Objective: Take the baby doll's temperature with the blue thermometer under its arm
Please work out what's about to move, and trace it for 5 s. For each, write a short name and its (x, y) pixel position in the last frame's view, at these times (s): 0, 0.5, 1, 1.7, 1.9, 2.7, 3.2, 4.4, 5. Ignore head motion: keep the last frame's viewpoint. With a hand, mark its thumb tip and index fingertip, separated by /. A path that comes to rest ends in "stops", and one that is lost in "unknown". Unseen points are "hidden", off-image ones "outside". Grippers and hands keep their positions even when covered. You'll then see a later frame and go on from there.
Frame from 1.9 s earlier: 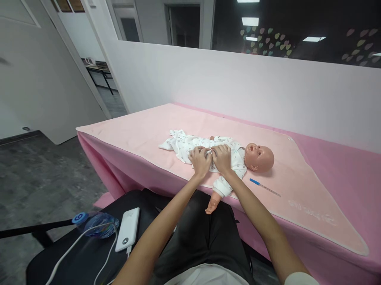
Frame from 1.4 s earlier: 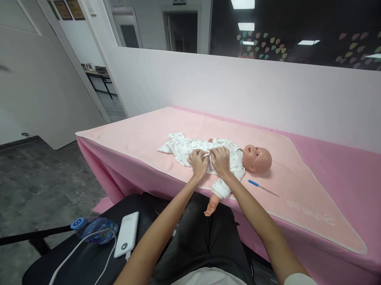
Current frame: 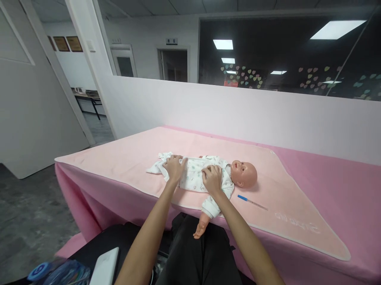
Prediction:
blue-tipped thermometer: (252, 202) (252, 202) (252, 202) (253, 200) (248, 197) (294, 174) (263, 181) (255, 195) (248, 198)
left hand: (187, 160)/(186, 161) (199, 163)/(200, 162) (198, 170)/(201, 165) (197, 175)/(200, 171) (197, 175)/(199, 172) (197, 174)/(199, 173) (195, 173)/(199, 173) (194, 174)/(198, 173) (223, 168)/(224, 166)

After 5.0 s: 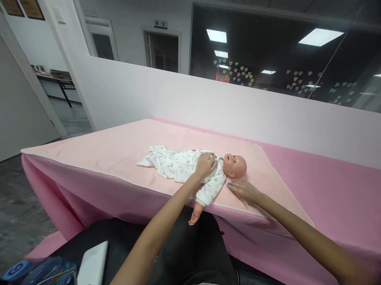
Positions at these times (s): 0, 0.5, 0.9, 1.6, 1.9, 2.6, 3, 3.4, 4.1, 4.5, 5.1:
left hand: (216, 162)/(217, 160) (214, 167)/(218, 166) (212, 165)/(216, 164) (212, 164)/(210, 166) (211, 164)/(211, 167) (210, 164)/(210, 164) (211, 165)/(213, 166) (203, 165)/(204, 162) (204, 165)/(206, 165) (205, 163)/(204, 164) (204, 161)/(204, 165)

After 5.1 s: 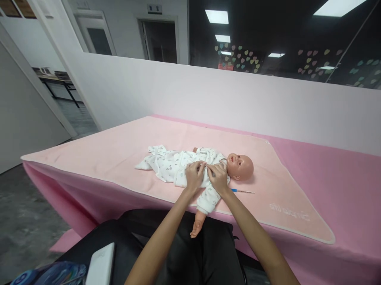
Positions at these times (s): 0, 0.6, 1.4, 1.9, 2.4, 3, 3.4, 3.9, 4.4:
left hand: (205, 162)/(205, 165) (203, 166)/(203, 166) (194, 168)/(194, 167) (189, 169)/(190, 172) (175, 170)/(183, 171) (189, 169)/(193, 162) (185, 166)/(187, 161) (210, 158)/(212, 158) (216, 168)/(215, 163)
right hand: (209, 167)/(205, 167) (210, 167)/(206, 168) (211, 167)/(207, 168) (211, 168)/(207, 168) (213, 167)/(209, 167) (212, 167)/(208, 168) (216, 167)/(212, 162) (254, 195)/(251, 192) (254, 194)/(250, 194)

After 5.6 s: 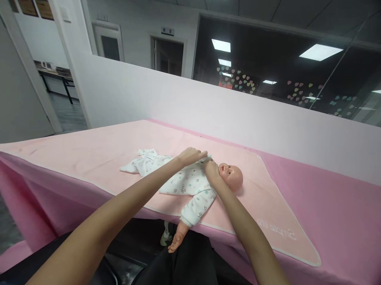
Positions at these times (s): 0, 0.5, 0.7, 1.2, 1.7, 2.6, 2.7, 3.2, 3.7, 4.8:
left hand: (201, 158)/(202, 157) (198, 165)/(202, 166) (176, 162)/(181, 164) (199, 153)/(198, 151) (199, 159)/(196, 164) (198, 159)/(192, 163) (198, 159)/(193, 162) (213, 176)/(215, 169) (202, 157)/(201, 156) (212, 176)/(213, 174)

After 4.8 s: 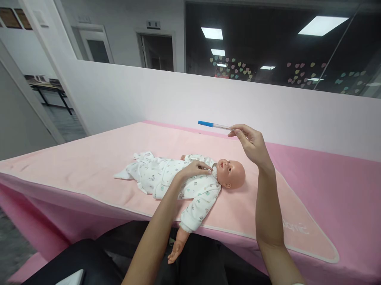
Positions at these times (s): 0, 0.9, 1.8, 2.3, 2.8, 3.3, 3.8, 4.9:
blue-tipped thermometer: (215, 126) (229, 191) (242, 203) stops
left hand: (211, 173)/(213, 171) (209, 169)/(210, 166) (204, 165)/(205, 163) (205, 168)/(207, 168) (205, 170)/(208, 168) (205, 169)/(208, 169) (205, 173)/(205, 170) (194, 177)/(198, 170)
right hand: (236, 130)/(230, 130) (246, 193)/(240, 189) (209, 173)/(204, 169) (207, 170)/(203, 167) stops

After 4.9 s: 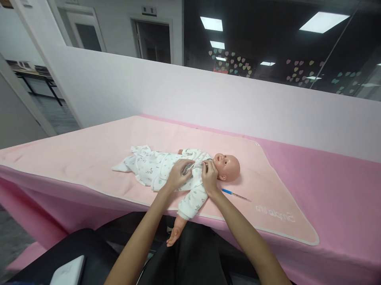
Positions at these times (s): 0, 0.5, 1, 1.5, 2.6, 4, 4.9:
left hand: (191, 170)/(195, 164) (183, 170)/(189, 166) (182, 170)/(189, 165) (184, 171)/(190, 168) (188, 172)/(191, 169) stops
right hand: (205, 164)/(200, 164) (191, 170)/(189, 167) (191, 171)/(190, 169) (191, 172)/(189, 172) (192, 170)/(190, 171) (193, 168)/(190, 168) (194, 167)/(192, 168)

